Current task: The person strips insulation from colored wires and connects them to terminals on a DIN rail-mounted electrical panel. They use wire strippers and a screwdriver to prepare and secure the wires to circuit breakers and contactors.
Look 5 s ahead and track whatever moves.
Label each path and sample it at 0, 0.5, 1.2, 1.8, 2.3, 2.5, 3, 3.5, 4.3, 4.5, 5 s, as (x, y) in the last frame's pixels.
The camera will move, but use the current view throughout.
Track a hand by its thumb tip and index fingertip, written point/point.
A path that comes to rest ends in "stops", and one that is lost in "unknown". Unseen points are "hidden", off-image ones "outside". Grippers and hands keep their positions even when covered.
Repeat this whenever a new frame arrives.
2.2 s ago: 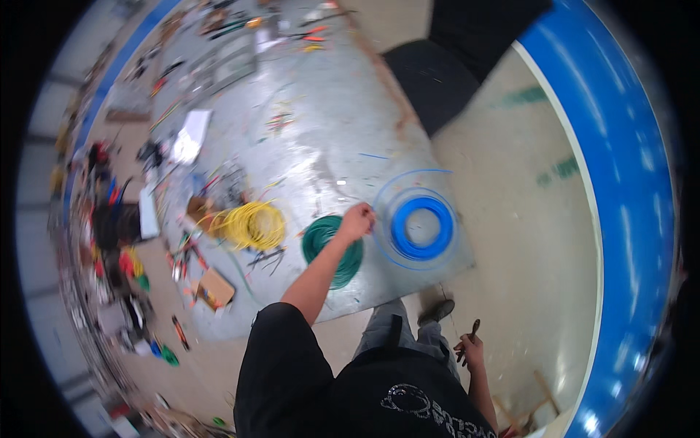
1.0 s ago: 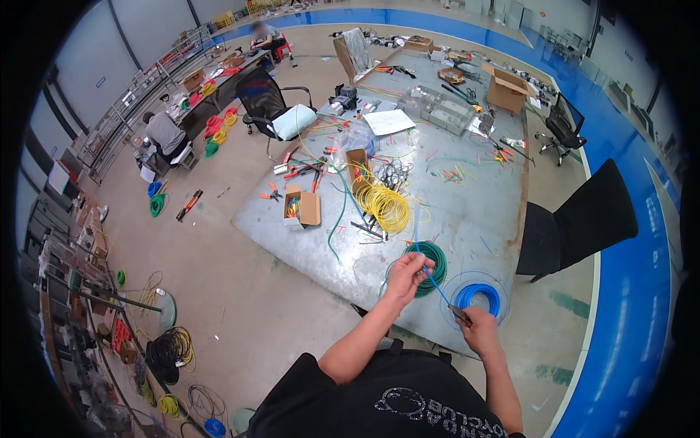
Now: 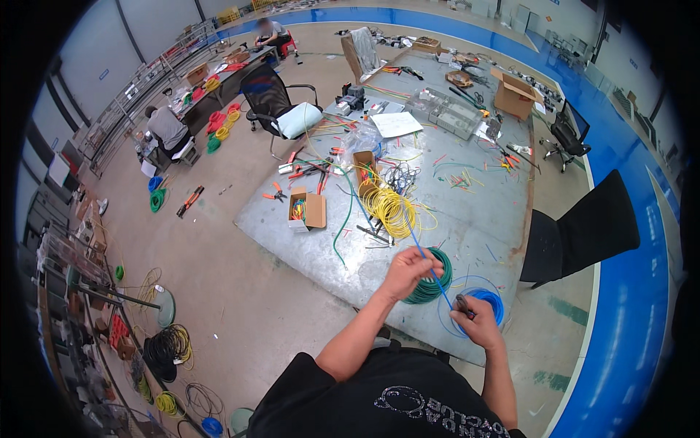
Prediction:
blue wire length: (418, 246) (404, 260) (398, 259) (423, 286) (412, 295) (408, 297) (398, 289) (395, 302) (332, 315) (277, 302) (195, 298)
black-handled cutting pliers: (465, 307) (471, 324) (468, 317) (460, 322) (451, 340) (449, 334) (449, 320) (450, 320) (347, 302) (287, 282) (197, 279)
left hand: (429, 263)/(432, 259) (367, 218)/(374, 214) (341, 203)/(351, 201) (444, 321)/(443, 317) (458, 315)/(455, 314) (454, 318)/(452, 317) (449, 307)/(448, 308) (446, 313)/(444, 313) (327, 319)/(330, 321) (273, 306)/(278, 311) (192, 297)/(197, 300)
right hand: (453, 316)/(459, 313) (459, 332)/(464, 329) (461, 325)/(468, 323) (458, 328)/(464, 326) (443, 346)/(447, 338) (441, 340)/(451, 326) (442, 327)/(452, 311) (442, 325)/(444, 328) (335, 315)/(339, 319) (280, 293)/(284, 296) (193, 290)/(198, 292)

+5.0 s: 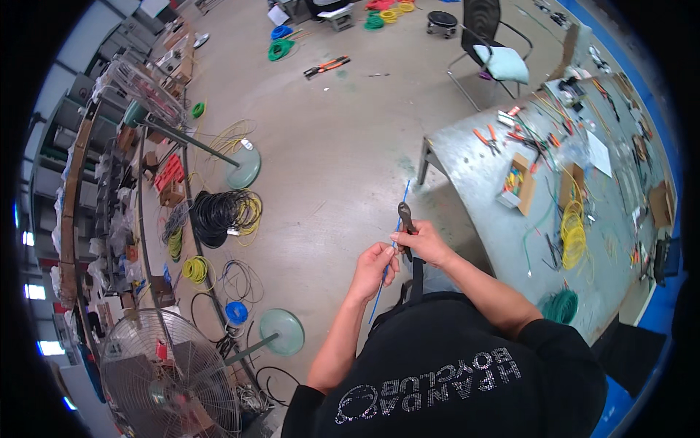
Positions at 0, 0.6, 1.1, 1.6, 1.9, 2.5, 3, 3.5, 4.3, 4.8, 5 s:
blue wire length: (393, 250) (337, 112) (366, 59) (426, 54) (470, 53) (553, 83) (550, 89) (553, 87) (536, 77) (522, 49) (508, 40)
black-handled cutting pliers: (407, 222) (368, 75) (391, 54) (463, 69) (494, 73) (516, 111) (532, 101) (538, 111) (544, 125) stops
left hand: (391, 247)/(397, 254) (326, 127)/(331, 132) (343, 64)/(343, 69) (403, 44)/(401, 47) (451, 38)/(449, 41) (544, 71)/(541, 71) (550, 84)/(548, 83) (553, 84)/(551, 83) (541, 64)/(539, 65) (528, 35)/(528, 35) (515, 33)/(515, 32)
right hand: (393, 235)/(398, 240) (357, 78)/(360, 83) (381, 53)/(381, 58) (457, 62)/(456, 66) (491, 67)/(488, 69) (518, 112)/(514, 113) (530, 102)/(525, 101) (536, 112)/(531, 110) (498, 90)/(492, 91) (462, 58)/(459, 61) (468, 60)/(464, 63)

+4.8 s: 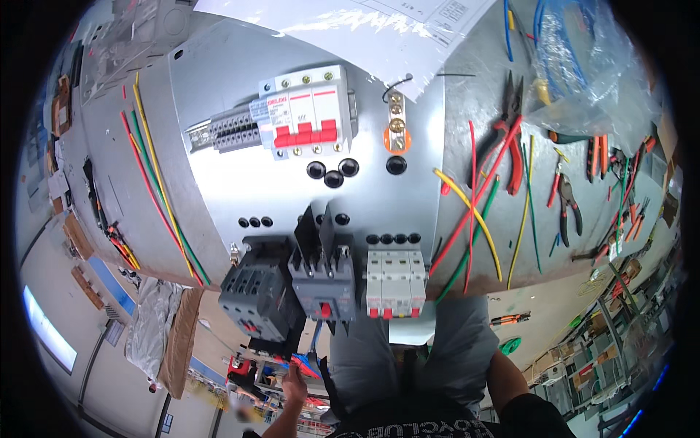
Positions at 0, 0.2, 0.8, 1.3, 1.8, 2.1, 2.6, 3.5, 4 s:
blue wire length: (315, 337) (320, 342) (290, 338) (249, 331) (423, 364) (465, 341) (458, 322) (380, 376) hidden
black mesh armchair with light blue cushion: (402, 345) (411, 344) (388, 327) (403, 298) stops
left hand: (298, 369)/(297, 369) (304, 357)/(300, 358) (309, 327)/(310, 328) (300, 345)/(300, 335) (389, 369)/(391, 365) (397, 359)/(397, 356) (383, 341)/(383, 336) (386, 381)/(396, 370) (372, 390)/(378, 382)
right hand: (478, 331)/(478, 325) (482, 331)/(483, 323) (476, 316)/(479, 311) (488, 305)/(493, 296) (395, 384)/(393, 378) (446, 363)/(444, 353) (517, 327)/(514, 310) (621, 108)/(622, 100) unknown

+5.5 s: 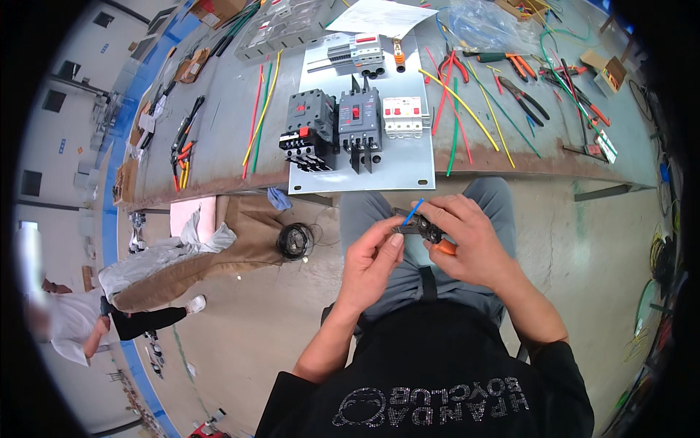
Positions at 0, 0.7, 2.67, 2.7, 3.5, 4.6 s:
blue wire length: (408, 219) (406, 219) (410, 218) (412, 218) (388, 258) hidden
orange-handled wire stripper: (432, 233) (429, 233) (433, 234) (434, 233) (568, 110) (564, 110)
left hand: (400, 237)/(407, 220) (397, 236)/(406, 221) (407, 231)/(413, 233) (409, 230)/(414, 232) (404, 227)/(413, 213) (367, 219)/(373, 201)
right hand: (435, 244)/(423, 206) (432, 245)/(422, 208) (440, 242)/(426, 211) (441, 242)/(428, 211) (529, 104)/(542, 91) (464, 55)/(466, 52)

